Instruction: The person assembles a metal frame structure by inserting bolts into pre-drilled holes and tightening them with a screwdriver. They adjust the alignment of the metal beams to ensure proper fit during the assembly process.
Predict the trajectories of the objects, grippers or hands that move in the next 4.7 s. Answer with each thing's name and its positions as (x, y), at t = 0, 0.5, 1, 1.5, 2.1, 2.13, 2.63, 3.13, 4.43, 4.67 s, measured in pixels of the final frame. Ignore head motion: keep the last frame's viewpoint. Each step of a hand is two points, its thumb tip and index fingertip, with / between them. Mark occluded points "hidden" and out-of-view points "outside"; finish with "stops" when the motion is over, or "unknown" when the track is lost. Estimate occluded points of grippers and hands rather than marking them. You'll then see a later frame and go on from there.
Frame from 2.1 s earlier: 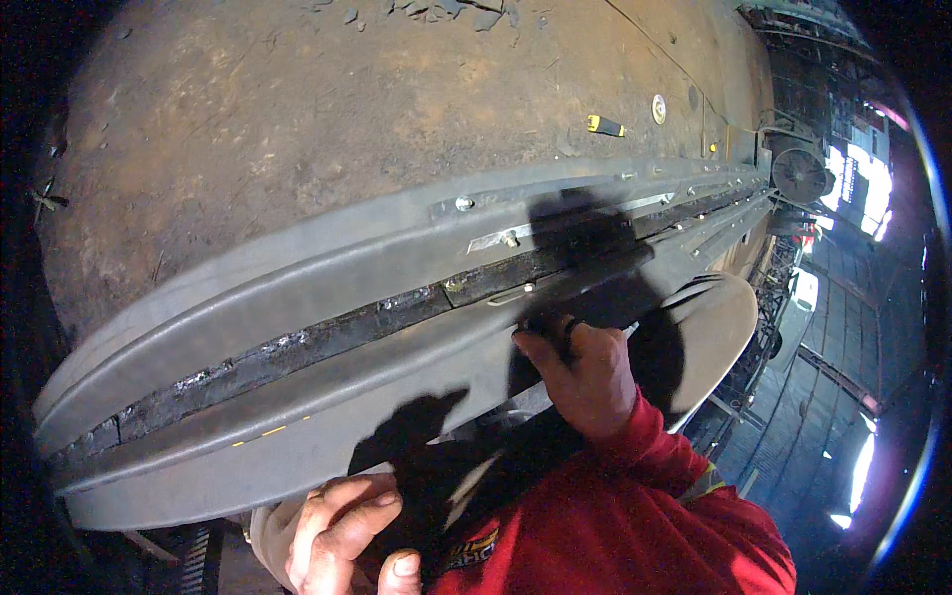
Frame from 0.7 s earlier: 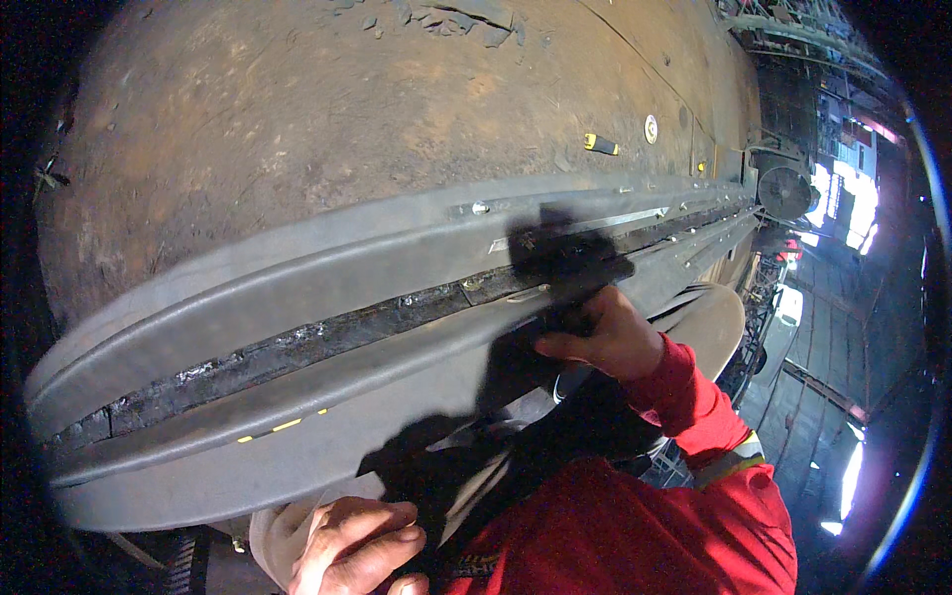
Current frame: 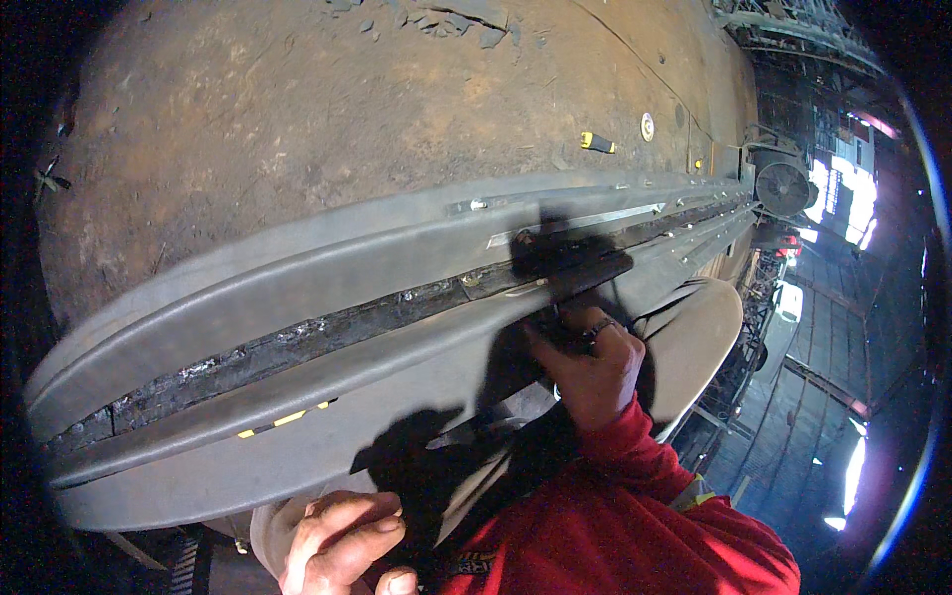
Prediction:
yellow and black screwdriver: (300, 415) (300, 415) (300, 415) (300, 415) (300, 415) (300, 415) (300, 415) (300, 415) (258, 328) (260, 327)
small dark socket tool: (544, 320) (543, 316) (544, 318) (544, 319) (547, 332) (547, 333) (549, 345) (495, 448) (399, 382) (399, 382)
left hand: (415, 567)/(384, 520) (412, 563)/(383, 518) (415, 566)/(386, 519) (410, 564)/(381, 517) (405, 569)/(380, 522) (404, 570)/(379, 522) (400, 539)/(382, 498) (494, 410)/(501, 397) (243, 342)/(193, 338) (248, 348)/(203, 331)
right hand: (537, 333)/(563, 328) (537, 331)/(562, 328) (539, 325)/(545, 320) (535, 334)/(553, 321) (543, 333)/(551, 316) (543, 333)/(549, 315) (541, 363)/(544, 374) (563, 470)/(565, 453) (600, 385)/(614, 373) (526, 341)/(531, 324)

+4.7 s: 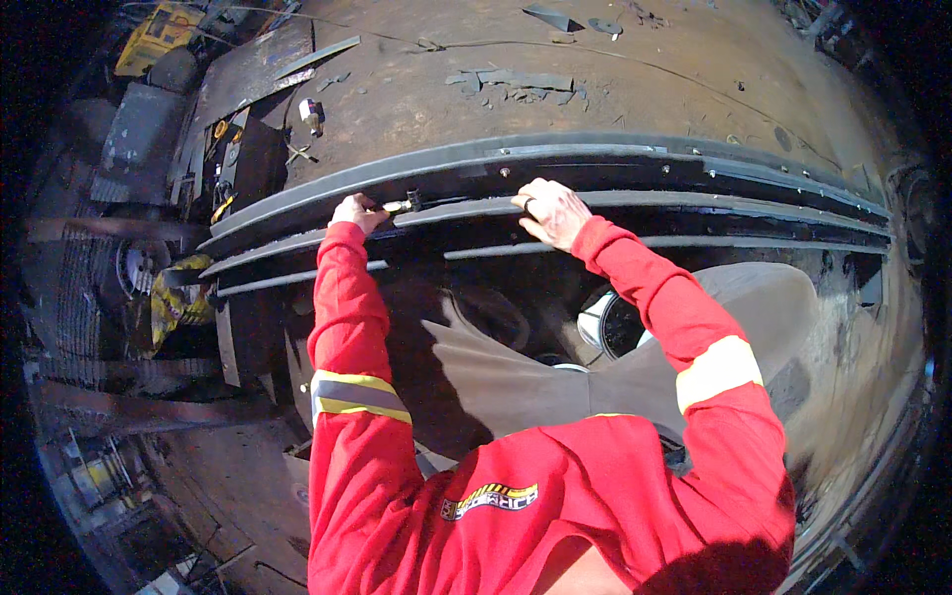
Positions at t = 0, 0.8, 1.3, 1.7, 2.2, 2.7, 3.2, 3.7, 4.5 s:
yellow and black screwdriver: (396, 207) (368, 169) (362, 142) (443, 136) (474, 142) (474, 143) (474, 140) (474, 144) (490, 145)
left hand: (386, 215)/(371, 207) (364, 160)/(355, 150) (357, 128)/(333, 115) (441, 118)/(423, 99) (474, 123)/(465, 99) (472, 125)/(466, 104) (473, 122)/(468, 99) (471, 124)/(466, 100) (495, 141)/(484, 110)

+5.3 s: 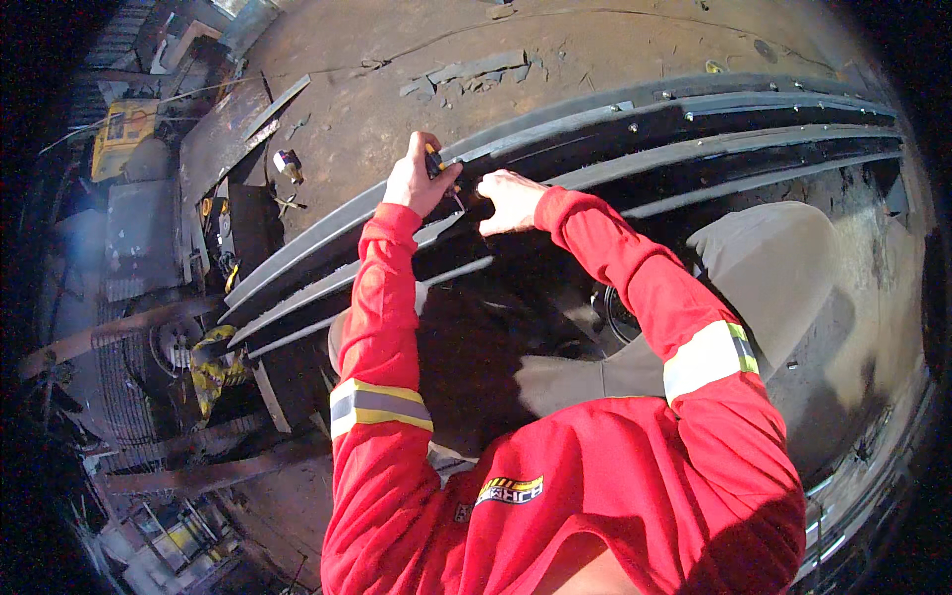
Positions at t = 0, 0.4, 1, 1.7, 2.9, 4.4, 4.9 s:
yellow and black screwdriver: (443, 174) (451, 169) (391, 131) (487, 108) (519, 121) (595, 99) (594, 100)
left hand: (457, 166)/(433, 143) (462, 166)/(444, 133) (377, 110)/(353, 106) (474, 81)/(451, 68) (508, 99)/(482, 88) (597, 79)/(573, 59) (599, 78)/(569, 65)
right hand: (485, 226)/(488, 202) (504, 229)/(491, 210) (663, 168)/(655, 151) (655, 179)/(650, 159) stops

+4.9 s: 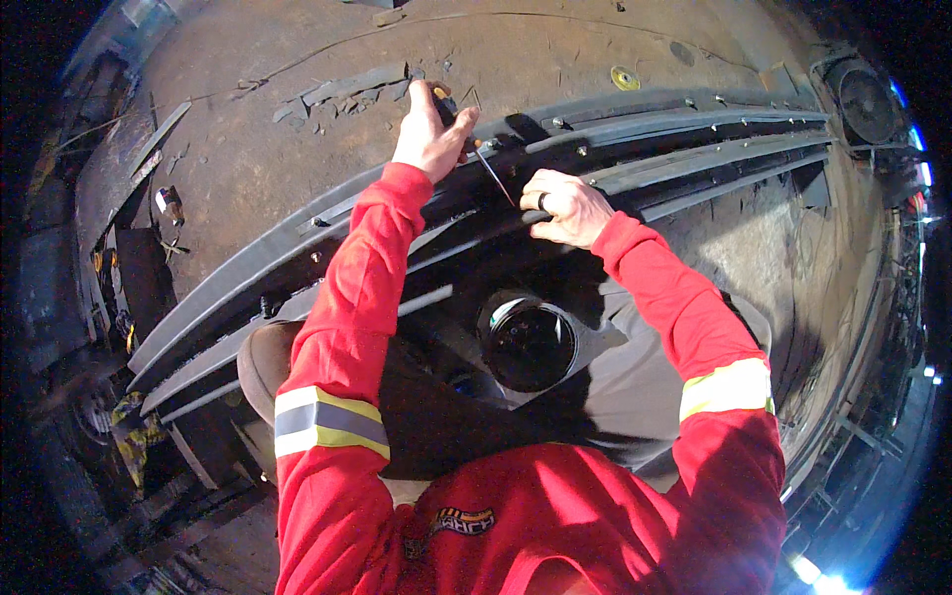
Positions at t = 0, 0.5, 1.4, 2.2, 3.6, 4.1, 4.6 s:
yellow and black screwdriver: (469, 138) (464, 140) (495, 131) (500, 154) (472, 146) (479, 141) hidden
left hand: (477, 111)/(442, 96) (467, 110)/(438, 95) (510, 116)/(474, 85) (510, 120)/(463, 87) (487, 130)/(444, 95) (491, 124)/(465, 100) unknown
right hand: (533, 229)/(530, 209) (529, 230)/(528, 211) (538, 227)/(534, 202) (545, 210)/(546, 204) (502, 184)/(501, 162) (507, 193)/(506, 180) (532, 212)/(530, 192)

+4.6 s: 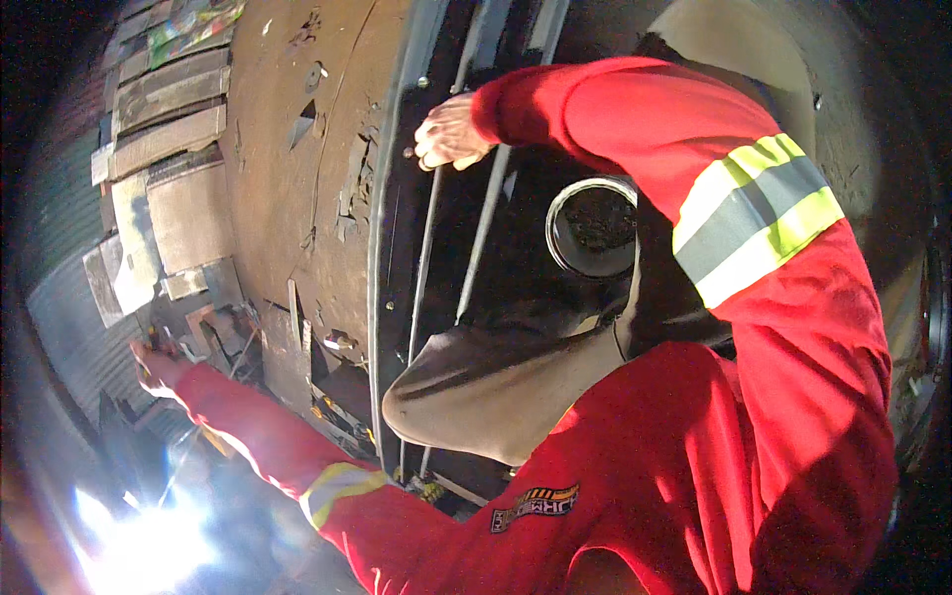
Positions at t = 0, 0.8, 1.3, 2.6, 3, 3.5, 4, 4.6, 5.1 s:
yellow and black screwdriver: (155, 339) (426, 417) (413, 408) stops
flat gray metal strip: hidden hidden hidden (561, 415) (557, 409) (560, 403) (570, 396) (575, 405) (546, 406)
left hand: (141, 329)/(156, 331) (424, 411)/(426, 407) (540, 426)/(540, 426) (590, 389)/(580, 402) (588, 405)/(582, 411) (607, 403)/(605, 406) (627, 393)/(625, 390) (619, 400)/(617, 400) (569, 404)/(568, 413)
right hand: (457, 164)/(437, 159) (446, 147)/(422, 147) (441, 118)/(419, 125) (438, 114)/(414, 111) stops

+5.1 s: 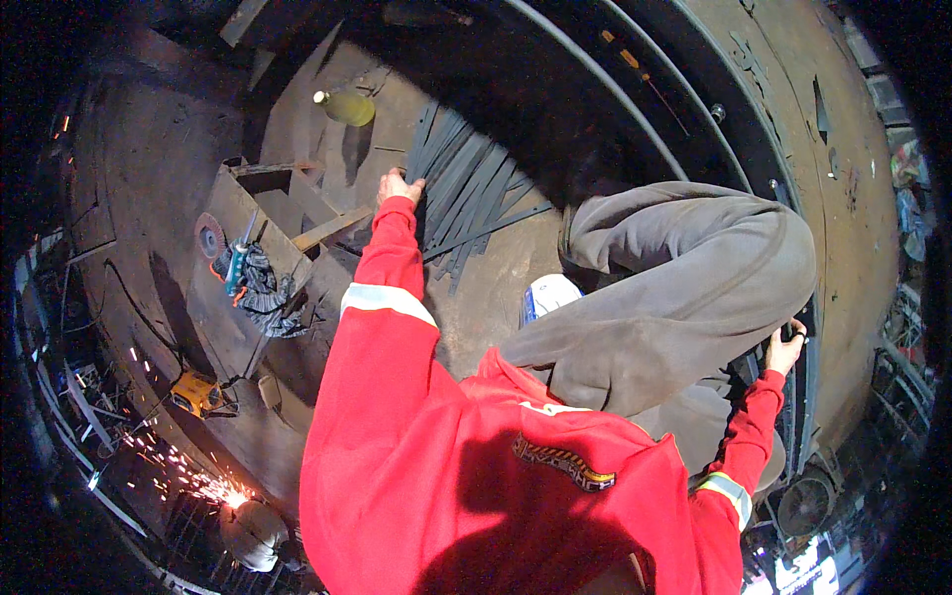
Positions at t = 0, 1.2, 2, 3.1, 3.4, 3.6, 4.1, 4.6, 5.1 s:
flat dark metal strip: hidden (441, 149) (444, 155) (422, 142) (382, 200) (384, 157) hidden hidden hidden
left hand: (420, 180)/(398, 171) (426, 174)/(412, 161) (430, 188)/(420, 183) (404, 156)/(396, 152) (389, 151)/(383, 141) (383, 129)/(379, 118) (357, 76)/(354, 58) (369, 47)/(366, 28) (365, 37)/(363, 15)
right hand: (779, 325)/(792, 319) (780, 320)/(793, 322) (778, 320)/(791, 322) (779, 337)/(791, 332) (692, 352)/(689, 347) (648, 363)/(643, 349) (623, 330)/(620, 321) (617, 311)/(613, 302) (625, 295)/(621, 285)

